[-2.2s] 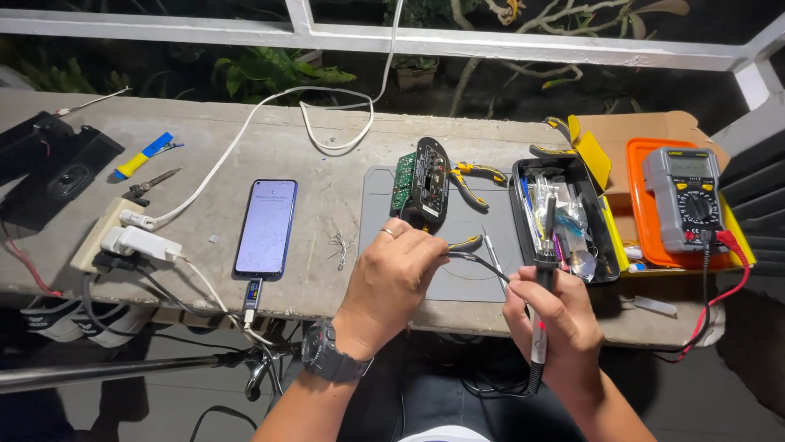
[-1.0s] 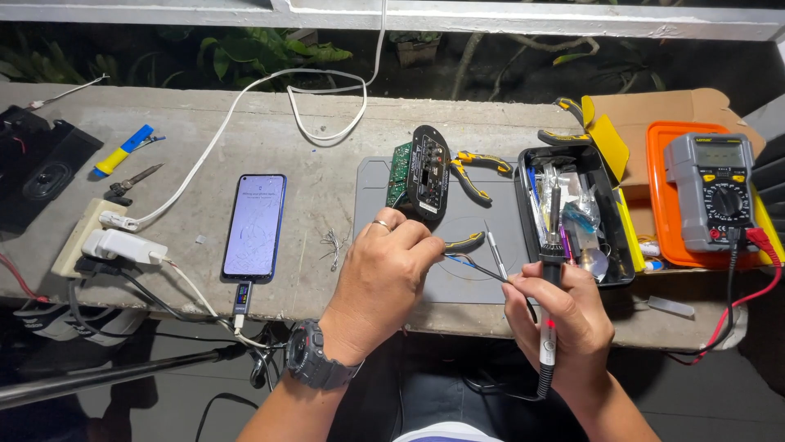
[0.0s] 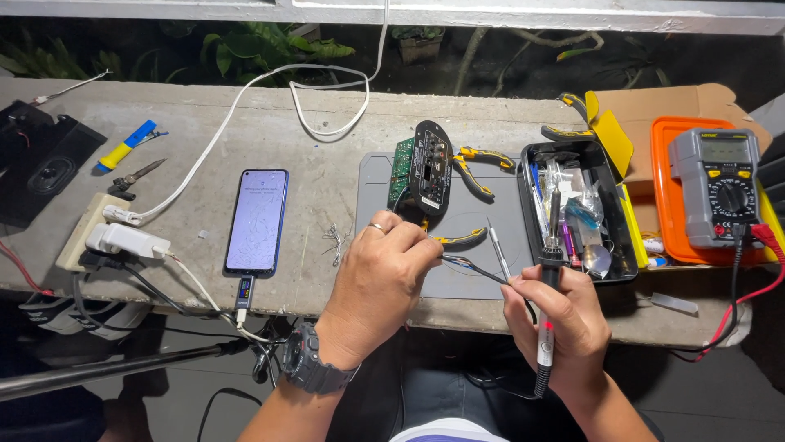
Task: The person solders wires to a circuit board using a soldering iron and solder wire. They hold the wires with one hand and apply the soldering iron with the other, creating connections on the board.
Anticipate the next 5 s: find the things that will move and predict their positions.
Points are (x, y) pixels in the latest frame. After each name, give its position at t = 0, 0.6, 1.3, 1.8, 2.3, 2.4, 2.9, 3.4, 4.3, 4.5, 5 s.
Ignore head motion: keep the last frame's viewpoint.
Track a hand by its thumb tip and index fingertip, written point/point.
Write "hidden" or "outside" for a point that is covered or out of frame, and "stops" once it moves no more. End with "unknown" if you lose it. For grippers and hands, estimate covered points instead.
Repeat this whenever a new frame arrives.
soldering iron: (548, 289) (545, 307) (393, 237) (340, 255) (306, 236) (304, 233) (298, 249) (303, 248) (327, 238) stops
black cable with spliced wires: (481, 270) (460, 301) (453, 299) stops
bunch of wire scraps: (334, 243) (334, 243) (334, 243) (334, 243) (334, 243) (334, 243) (334, 243) (334, 243) hidden hidden (488, 224)
left hand: (432, 248)/(432, 257) (402, 293)/(412, 288) (373, 379)/(368, 365) (332, 343)/(339, 332) (309, 311)/(301, 295) (312, 306)/(302, 293) (310, 291)/(304, 301) (308, 288)/(304, 283) (324, 274)/(321, 277) (329, 275)/(320, 270) (334, 283)/(315, 268)
right hand: (511, 291)/(519, 281) (530, 308)/(517, 299) (409, 281)/(356, 243) (349, 281)/(314, 265) (301, 254)/(291, 250) (298, 253)/(288, 251) (300, 275)/(288, 271) (362, 239)/(356, 234) (418, 275)/(417, 274) (459, 284)/(452, 276) (495, 227)/(495, 220)

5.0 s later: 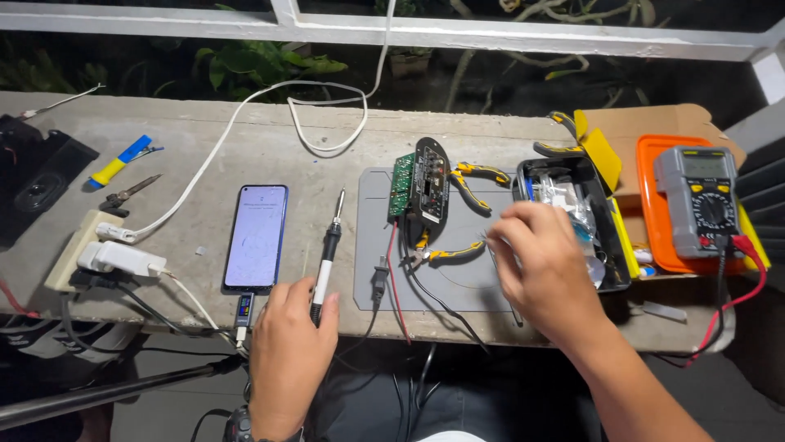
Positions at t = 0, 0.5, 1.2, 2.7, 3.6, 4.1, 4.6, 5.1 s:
soldering iron: (328, 255) (328, 261) (328, 262) (326, 262) (324, 260) (325, 258) (341, 264) (341, 264)
black cable with spliced wires: (456, 317) (456, 317) (456, 317) (546, 345) (539, 377) (542, 376) (552, 381) (570, 399)
bunch of wire scraps: (486, 238) (466, 224) stops
left hand: (334, 299)/(314, 284) (336, 311)/(314, 285) (336, 313)/(313, 283) (335, 317)/(311, 286) (330, 317)/(307, 290) (329, 316)/(306, 288) (382, 318)/(386, 317) (551, 399)/(559, 391)
right hand: (493, 242)/(494, 235) (492, 317)/(485, 314) (494, 380)/(494, 352) (594, 384)/(572, 350) (565, 391)/(563, 370) (566, 388)/(566, 364) (580, 397)/(581, 364) (578, 412)/(590, 371)

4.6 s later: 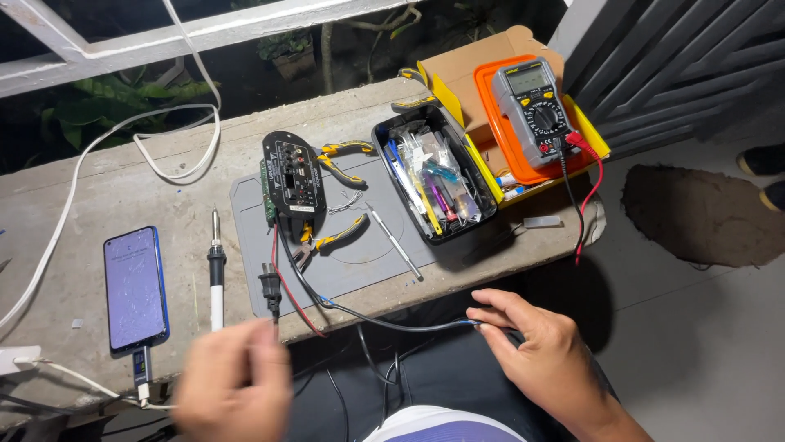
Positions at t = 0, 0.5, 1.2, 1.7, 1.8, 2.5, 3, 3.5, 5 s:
black cable with spliced wires: (450, 324) (463, 335) (458, 339) (458, 343) (458, 342) (451, 337) (449, 336) (443, 335) (451, 343)
left hand: (262, 324)/(267, 322) (453, 340)/(458, 331) (427, 342)/(447, 329) (420, 346)/(442, 333) (420, 345)/(443, 330) (414, 340)/(434, 332) (416, 341)/(432, 334) stops
right hand: (484, 328)/(474, 298) (480, 343)/(475, 302) (470, 346)/(460, 308) (465, 350)/(454, 310) (465, 355)/(453, 307) (470, 341)/(449, 319) (459, 348)/(448, 318) (458, 344)/(448, 334) (456, 355)/(452, 342)

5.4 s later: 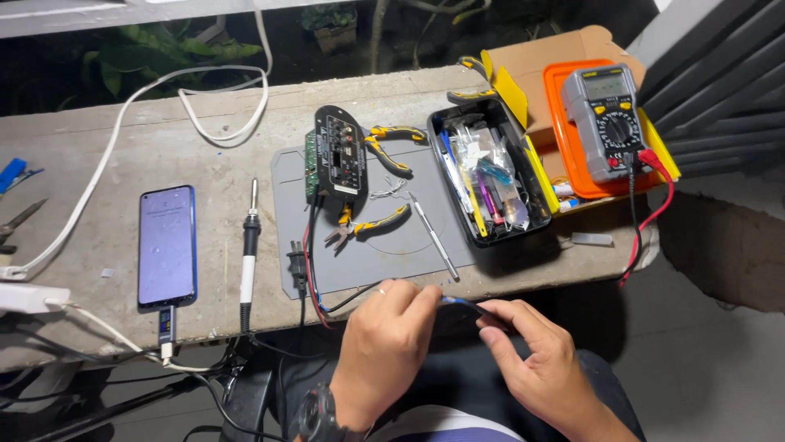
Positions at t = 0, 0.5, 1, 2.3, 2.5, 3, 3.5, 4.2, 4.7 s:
soldering iron: (249, 255) (249, 255) (249, 255) (237, 253) (325, 264) (583, 319) (591, 323) (568, 330) (561, 335)
thin solder wire: (400, 252) (400, 252) (400, 252) hidden hidden hidden hidden (399, 280) (425, 302)
left hand: (429, 297)/(433, 296) (429, 288)/(431, 287) (435, 297)/(433, 277) (441, 303)/(446, 293) (489, 313)/(495, 306) (374, 229)/(378, 219) (380, 203)/(393, 208) (389, 283)/(392, 293) (420, 306)/(419, 315)
right hand: (486, 331)/(479, 309) (499, 313)/(495, 303) (502, 319)/(504, 306) (230, 300)/(253, 304) (351, 324)/(334, 292) (603, 332)/(609, 323) (614, 334)/(607, 324) (574, 348)/(580, 326) (572, 345)/(571, 330)

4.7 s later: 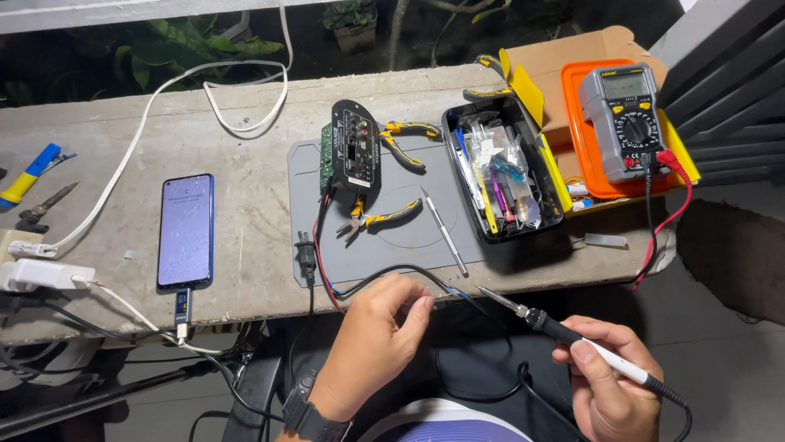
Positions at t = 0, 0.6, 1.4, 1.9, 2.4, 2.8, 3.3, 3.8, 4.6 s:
soldering iron: (569, 336) (562, 338) (551, 348) (549, 346) stops
thin solder wire: (432, 296) (447, 287) stops
right hand: (579, 347)/(580, 332) (572, 349)/(576, 335) (562, 356)/(563, 344) (560, 354)/(561, 342) stops

